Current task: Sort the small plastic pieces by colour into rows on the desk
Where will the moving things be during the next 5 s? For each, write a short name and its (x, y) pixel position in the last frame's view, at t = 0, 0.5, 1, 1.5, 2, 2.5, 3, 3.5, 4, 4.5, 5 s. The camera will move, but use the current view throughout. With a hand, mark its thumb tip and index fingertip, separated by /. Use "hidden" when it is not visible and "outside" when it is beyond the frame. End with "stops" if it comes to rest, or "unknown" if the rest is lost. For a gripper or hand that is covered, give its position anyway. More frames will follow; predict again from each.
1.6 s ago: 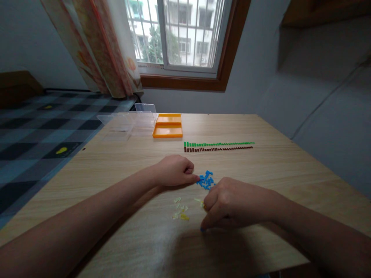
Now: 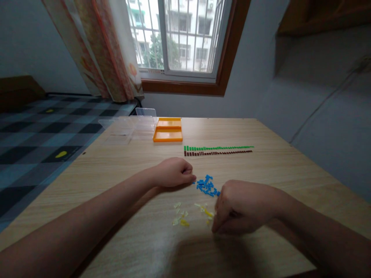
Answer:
small blue plastic piece: (211, 221) (215, 192) hidden hidden hidden hidden hidden hidden hidden hidden hidden
left hand: (195, 179)/(181, 180) (195, 178)/(181, 178) (195, 182)/(189, 178) (195, 175)/(201, 176) (195, 176)/(199, 177) (192, 170)/(192, 172) (189, 166)/(190, 169) (181, 162)/(185, 165) (179, 160)/(183, 162) stops
right hand: (223, 230)/(215, 237) (223, 194)/(218, 198) (215, 179)/(208, 183) (210, 176)/(203, 178) (214, 173)/(210, 175) (213, 172)/(209, 174) (203, 188)/(199, 188) (203, 186)/(199, 188) (204, 175)/(202, 177) (208, 162)/(207, 164) (208, 162)/(205, 164)

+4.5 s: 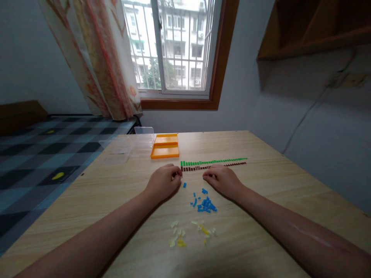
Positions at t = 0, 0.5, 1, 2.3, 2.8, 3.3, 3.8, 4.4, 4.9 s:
small blue plastic piece: (184, 185) (184, 185) (184, 185) (181, 178) stops
right hand: (205, 176)/(204, 179) (205, 177)/(202, 179) (199, 179)/(196, 179) (193, 178)/(187, 178) (191, 178)/(185, 179) stops

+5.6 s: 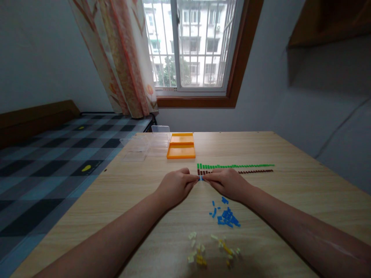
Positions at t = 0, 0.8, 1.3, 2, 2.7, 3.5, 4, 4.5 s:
left hand: (196, 181)/(201, 181) (196, 181)/(201, 181) (202, 193)/(205, 195) (206, 207)/(205, 208) (207, 213)/(195, 210) (207, 206)/(196, 210) (206, 199)/(214, 201) (205, 199)/(216, 200)
right hand: (208, 181)/(202, 182) (207, 181)/(201, 182) (219, 189)/(216, 190) (225, 201)/(226, 196) (238, 216)/(232, 201) (243, 216)/(232, 201) (240, 201)/(234, 195) (230, 197)/(222, 200)

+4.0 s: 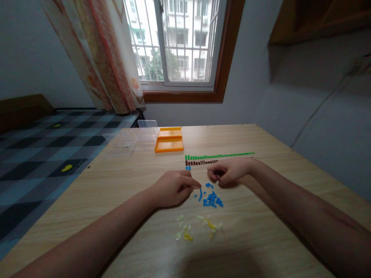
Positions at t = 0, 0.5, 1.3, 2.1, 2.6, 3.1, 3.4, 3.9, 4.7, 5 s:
small blue plastic piece: hidden hidden hidden hidden hidden (209, 186) (213, 170) (211, 173) (211, 173) (216, 176)
left hand: (192, 187)/(200, 188) (191, 187)/(202, 188) (191, 185)/(200, 182) (192, 185)/(200, 183) (192, 191)/(206, 192) (192, 188)/(204, 188) (191, 181)/(200, 181) (177, 165)/(185, 165) (178, 165)/(186, 164) (180, 167)/(189, 165)
right hand: (224, 186)/(218, 181) (214, 184)/(207, 187) (221, 201)/(222, 192) (213, 177)/(222, 178) (214, 194)/(208, 195) (211, 185)/(209, 188) (213, 170)/(212, 173) (211, 170)/(208, 171) (215, 174)/(211, 175) (221, 176)/(214, 177)

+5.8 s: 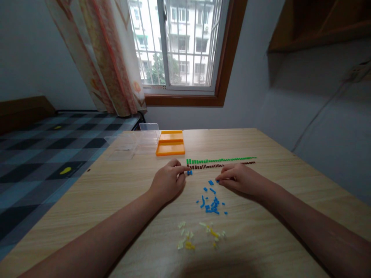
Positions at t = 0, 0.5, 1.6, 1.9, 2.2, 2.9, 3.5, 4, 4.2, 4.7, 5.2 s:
small blue plastic piece: (218, 181) (214, 179) (202, 177) (196, 174) stops
small blue plastic piece: (211, 182) (211, 182) (211, 182) (211, 182) (211, 182) (211, 182) (208, 182) (205, 181) (204, 181) (205, 180) (200, 178)
left hand: (183, 173)/(190, 171) (183, 173)/(190, 171) (182, 171)/(189, 168) (181, 171)/(187, 167) (180, 172)/(186, 165) (181, 173)/(188, 171) (184, 178)/(192, 180) (192, 187)/(203, 182) (192, 188)/(202, 184) (196, 188)/(201, 185) (184, 175)/(189, 174)
right hand: (221, 183)/(216, 184) (218, 177)/(211, 177) (208, 177)/(203, 178) (201, 175)/(196, 176) (199, 175)/(194, 175) (209, 172)/(204, 173) (211, 182)/(207, 185) (210, 182)/(206, 183) (209, 182)/(206, 185) (209, 181)/(206, 182) (206, 177)/(200, 178)

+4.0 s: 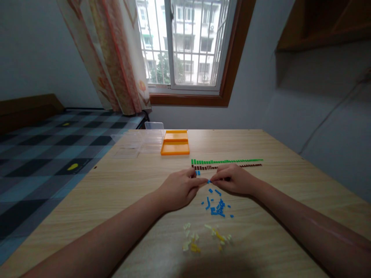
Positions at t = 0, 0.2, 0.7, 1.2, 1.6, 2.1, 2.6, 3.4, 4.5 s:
small blue plastic piece: (210, 181) (209, 182) (210, 180) (205, 178) (204, 175) stops
small blue plastic piece: hidden hidden hidden (210, 181) (210, 181) (210, 181) (210, 181) (210, 180) (205, 174)
left hand: (197, 187)/(208, 183) (197, 188)/(207, 185) (201, 188)/(206, 185) (189, 175)/(194, 174) stops
right hand: (215, 182)/(211, 184) (214, 183)/(211, 186) (214, 181)/(211, 183) (211, 177)/(205, 178) (209, 176)/(202, 177) (207, 176)/(202, 177) (206, 176)/(201, 176) (215, 179)/(211, 184) (208, 174)/(205, 177)

